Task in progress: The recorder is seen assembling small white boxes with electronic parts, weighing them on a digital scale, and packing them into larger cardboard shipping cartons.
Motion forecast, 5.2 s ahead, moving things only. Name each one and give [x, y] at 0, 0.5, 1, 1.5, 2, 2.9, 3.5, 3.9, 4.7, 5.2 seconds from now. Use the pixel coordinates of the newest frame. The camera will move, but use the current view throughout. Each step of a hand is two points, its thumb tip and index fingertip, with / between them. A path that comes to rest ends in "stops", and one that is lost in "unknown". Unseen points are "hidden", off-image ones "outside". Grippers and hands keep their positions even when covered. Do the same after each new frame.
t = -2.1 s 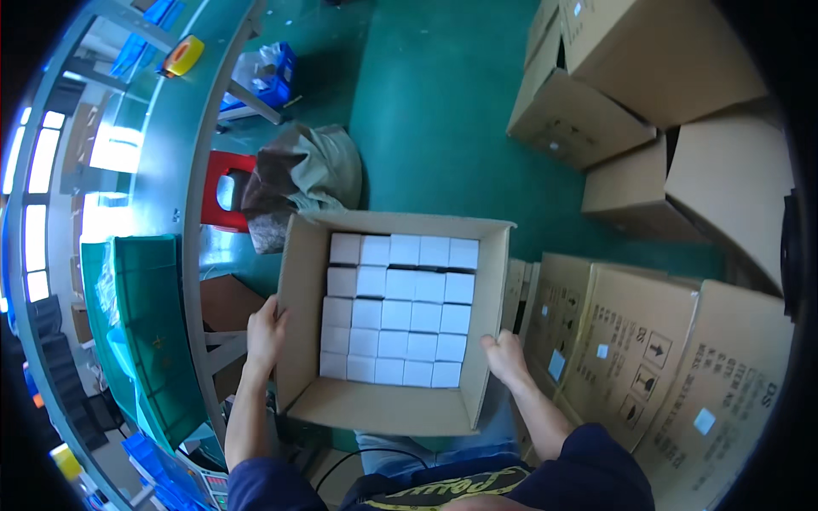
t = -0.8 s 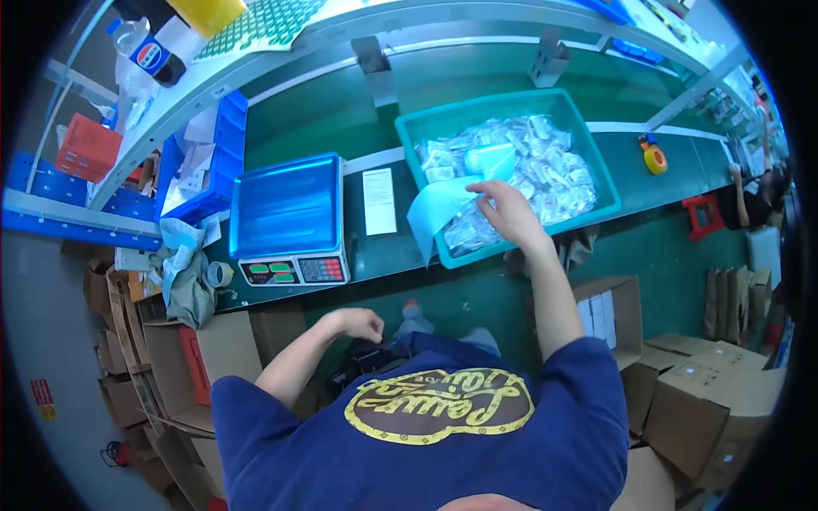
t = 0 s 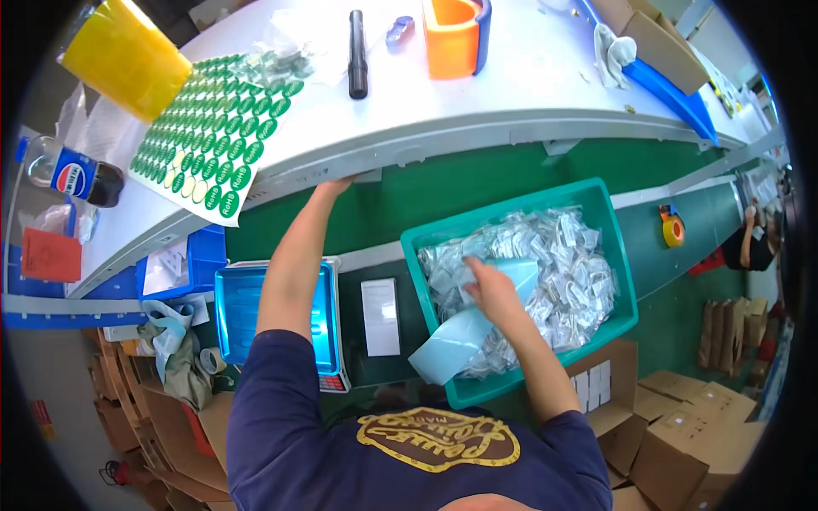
small white product box: [367, 175] [300, 282] [206, 401] [240, 447] [239, 443] [231, 303] stops
small white product box: [559, 146] [559, 146] [559, 146] [559, 146] [559, 146] [559, 146] [495, 149] [444, 164] [259, 381] [272, 432]
small plastic bag of parts: [458, 272] [305, 316] [241, 384] hidden hidden hidden hidden hidden hidden hidden
small plastic bag of parts: hidden hidden hidden hidden hidden [487, 239] [458, 256] [528, 214] [238, 399] hidden
left hand: [368, 173]/[355, 148] [346, 277]/[281, 242] [260, 409]/[201, 365] [266, 433]/[254, 396] [245, 432]/[235, 394] [229, 252]/[220, 235] [512, 147]/[491, 114] [445, 185]/[416, 138] [256, 422]/[196, 372] [263, 431]/[256, 398]
right hand: [469, 288]/[469, 262] [309, 316]/[320, 308] [241, 431]/[231, 400] [248, 429]/[246, 405] [236, 430]/[222, 409] [488, 253]/[494, 243] [469, 274]/[475, 258] [507, 226]/[536, 203] [251, 433]/[245, 403] [247, 436]/[248, 411]

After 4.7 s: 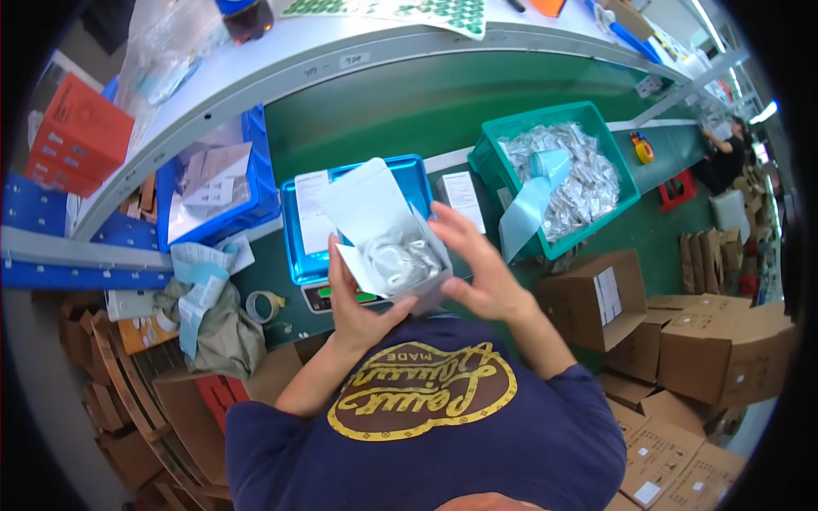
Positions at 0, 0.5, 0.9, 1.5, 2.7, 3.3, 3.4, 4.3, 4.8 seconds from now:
small white product box: [396, 255] [418, 314] [402, 327] [389, 203] [359, 205] [359, 205] [359, 205] hidden hidden
small white product box: [461, 201] [461, 201] [461, 201] [462, 205] [388, 213] [388, 213] [388, 213] hidden hidden
roll of labels on blue backing: [550, 167] [550, 167] [550, 167] [550, 167] [550, 170] [596, 202] [634, 238] [663, 379] [654, 424]
left hand: [414, 295]/[335, 241] [415, 312]/[400, 273] [400, 314]/[386, 274] [379, 169]/[368, 154] [503, 206]/[485, 189] [551, 216]/[528, 191] [596, 213]/[580, 191] [662, 389]/[662, 384] [661, 412]/[644, 418]
right hand: [432, 290]/[434, 237] [436, 288]/[427, 258] [412, 306]/[389, 288] [454, 213]/[480, 183] [543, 202]/[556, 195] [591, 217]/[614, 175] [659, 258]/[630, 207] [649, 419]/[672, 418] [647, 437]/[656, 434]

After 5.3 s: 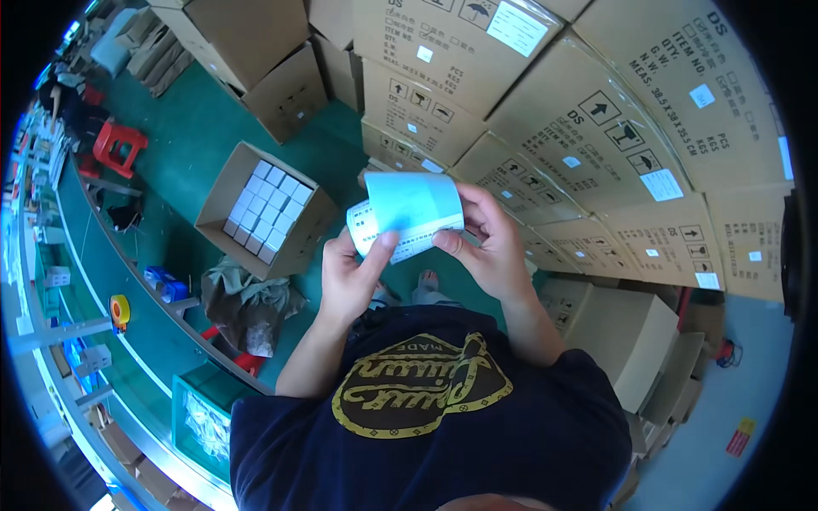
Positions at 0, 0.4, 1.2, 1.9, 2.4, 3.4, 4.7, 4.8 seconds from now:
roll of labels on blue backing: [405, 215] [429, 219] [451, 232] [461, 240] [442, 208] [479, 251] [511, 241] [512, 242]
left hand: [378, 225]/[394, 228] [397, 213]/[405, 214] [405, 208]/[405, 198] [407, 205]/[393, 177] [372, 182]/[367, 169] [465, 249]/[474, 248] [496, 222]/[495, 237] [498, 218]/[499, 232]
right hand: [433, 234]/[443, 191] [483, 226]/[485, 202] [504, 214]/[505, 189] [503, 210]/[507, 174] [467, 235]/[479, 208] [487, 213]/[511, 189] [525, 254]/[532, 242] [525, 255]/[531, 242]

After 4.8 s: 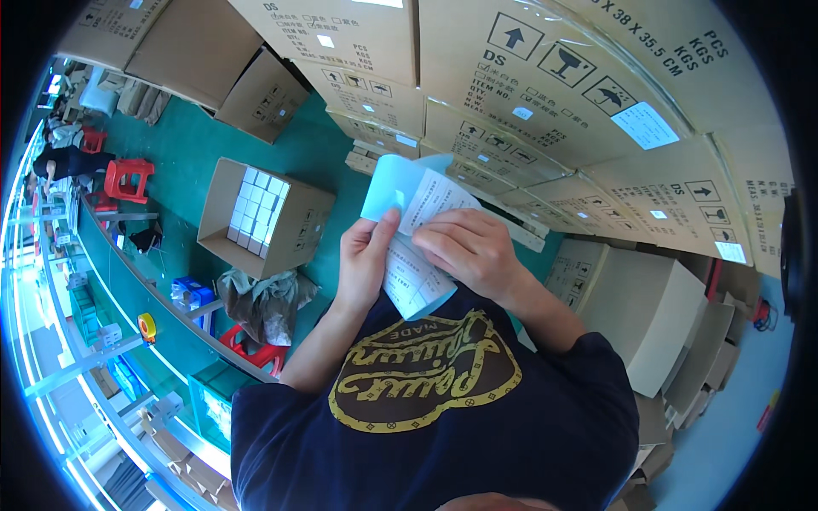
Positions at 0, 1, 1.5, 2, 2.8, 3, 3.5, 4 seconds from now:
roll of labels on blue backing: [412, 236] [282, 191] [282, 176] [287, 195] [307, 183] [297, 203] [327, 247] [329, 260]
white printed label: [437, 207] [390, 207] [364, 176] [328, 163] [327, 218] [411, 230] [501, 258] [491, 115]
left hand: [390, 212]/[405, 224] [267, 191]/[257, 174] [274, 171]/[284, 150] [308, 169]/[310, 167] [302, 170]/[308, 167] [312, 173]/[320, 174] [343, 230]/[343, 230] [345, 240]/[348, 242]
right hand: [430, 251]/[422, 239] [421, 220]/[422, 223] [372, 191]/[383, 138] [323, 162]/[327, 108] [345, 215]/[356, 208] [421, 238]/[430, 231] [507, 253]/[509, 247] [495, 121]/[498, 111]

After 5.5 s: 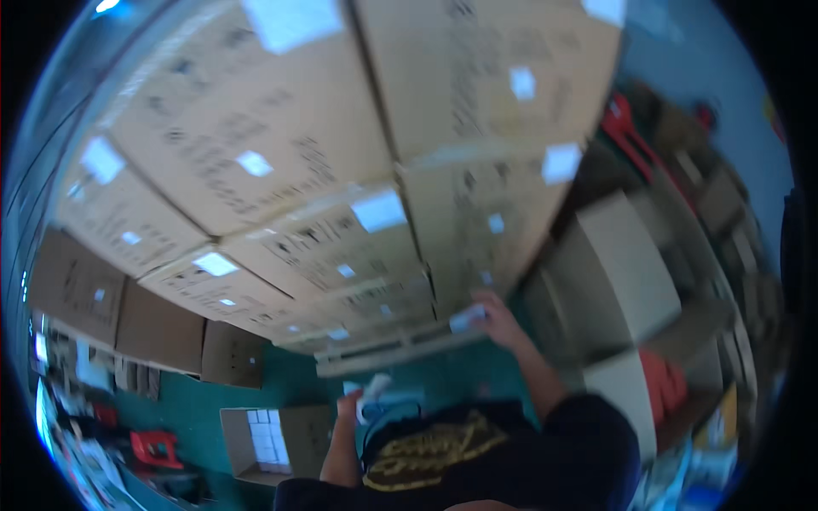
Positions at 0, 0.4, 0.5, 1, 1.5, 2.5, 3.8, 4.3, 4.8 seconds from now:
roll of labels on blue backing: [368, 405] [377, 420] [385, 419] [408, 422] [383, 355] [413, 343] [418, 337] [413, 341] [396, 354]
white printed label: [468, 319] [481, 339] [469, 343] [402, 340] [432, 326] [426, 315] stops
left hand: [362, 392]/[364, 386] [383, 397]/[380, 399] [392, 394]/[389, 397] [409, 401]/[416, 404] [400, 344]/[393, 345] [421, 320]/[414, 325] [420, 314]/[416, 322] [406, 333]/[410, 331] [376, 346]/[370, 333]
right hand: [474, 322]/[475, 308] [491, 340]/[491, 332] [481, 340]/[480, 331] [418, 337]/[418, 330] [437, 326]/[441, 320] [429, 314]/[434, 308] [431, 310]/[442, 307] [442, 339]/[447, 330] [412, 361]/[415, 346]

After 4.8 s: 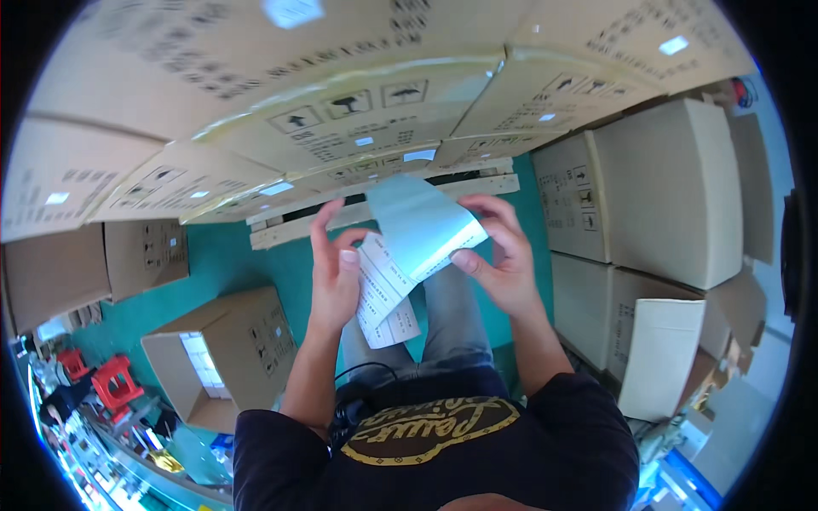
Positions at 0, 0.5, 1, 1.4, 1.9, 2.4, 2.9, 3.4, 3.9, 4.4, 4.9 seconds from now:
roll of labels on blue backing: [403, 255] [277, 508] outside outside outside outside stops
left hand: [353, 240]/[333, 207] [245, 481]/[250, 466] outside outside outside outside outside outside outside outside outside
right hand: [442, 271]/[445, 233] [328, 478]/[268, 438] outside outside outside outside outside outside outside outside outside

